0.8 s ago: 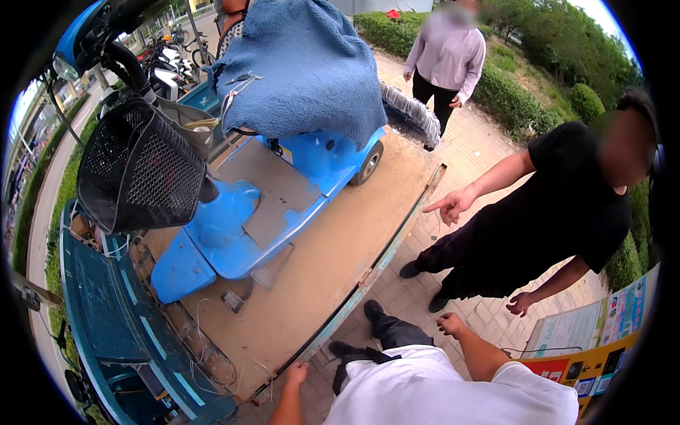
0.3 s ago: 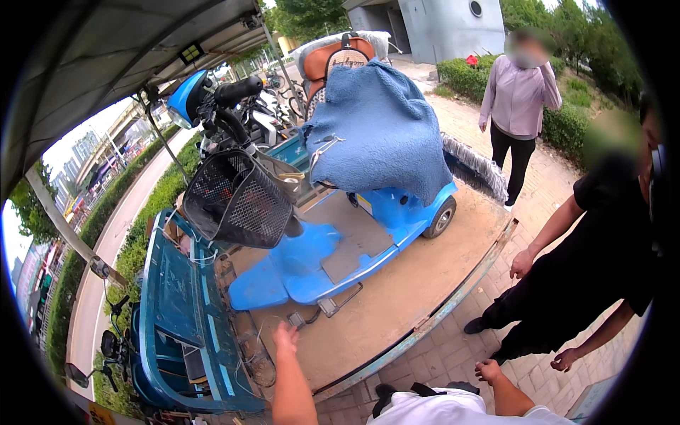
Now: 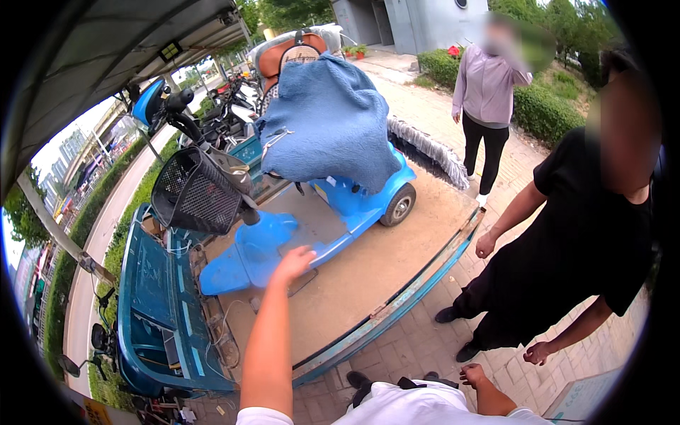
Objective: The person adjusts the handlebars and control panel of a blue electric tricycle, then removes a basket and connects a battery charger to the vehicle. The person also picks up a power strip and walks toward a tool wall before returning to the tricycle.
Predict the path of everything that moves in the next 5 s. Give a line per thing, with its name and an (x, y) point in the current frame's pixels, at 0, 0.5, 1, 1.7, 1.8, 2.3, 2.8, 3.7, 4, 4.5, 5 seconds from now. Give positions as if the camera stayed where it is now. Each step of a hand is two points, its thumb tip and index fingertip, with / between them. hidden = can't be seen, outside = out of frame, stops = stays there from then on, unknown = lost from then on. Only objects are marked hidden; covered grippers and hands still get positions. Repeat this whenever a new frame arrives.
left hand: (311, 257)/(304, 247) (370, 377)/(368, 370) (372, 384)/(371, 383) (439, 354)/(435, 355) (450, 353)/(447, 354) (486, 328)/(482, 330) (529, 282)/(524, 285) (555, 245)/(554, 250) (558, 250)/(556, 255) (586, 270)/(581, 274) (568, 182)/(556, 196)
right hand: (462, 367)/(462, 369) (490, 383)/(487, 387) (498, 392)/(494, 394) (520, 408)/(515, 411) (527, 414)/(524, 417) (574, 344)/(570, 349) (580, 340)/(575, 345) (602, 238)/(601, 245) (592, 207)/(592, 211) (570, 188)/(568, 191) (577, 197)/(575, 200)

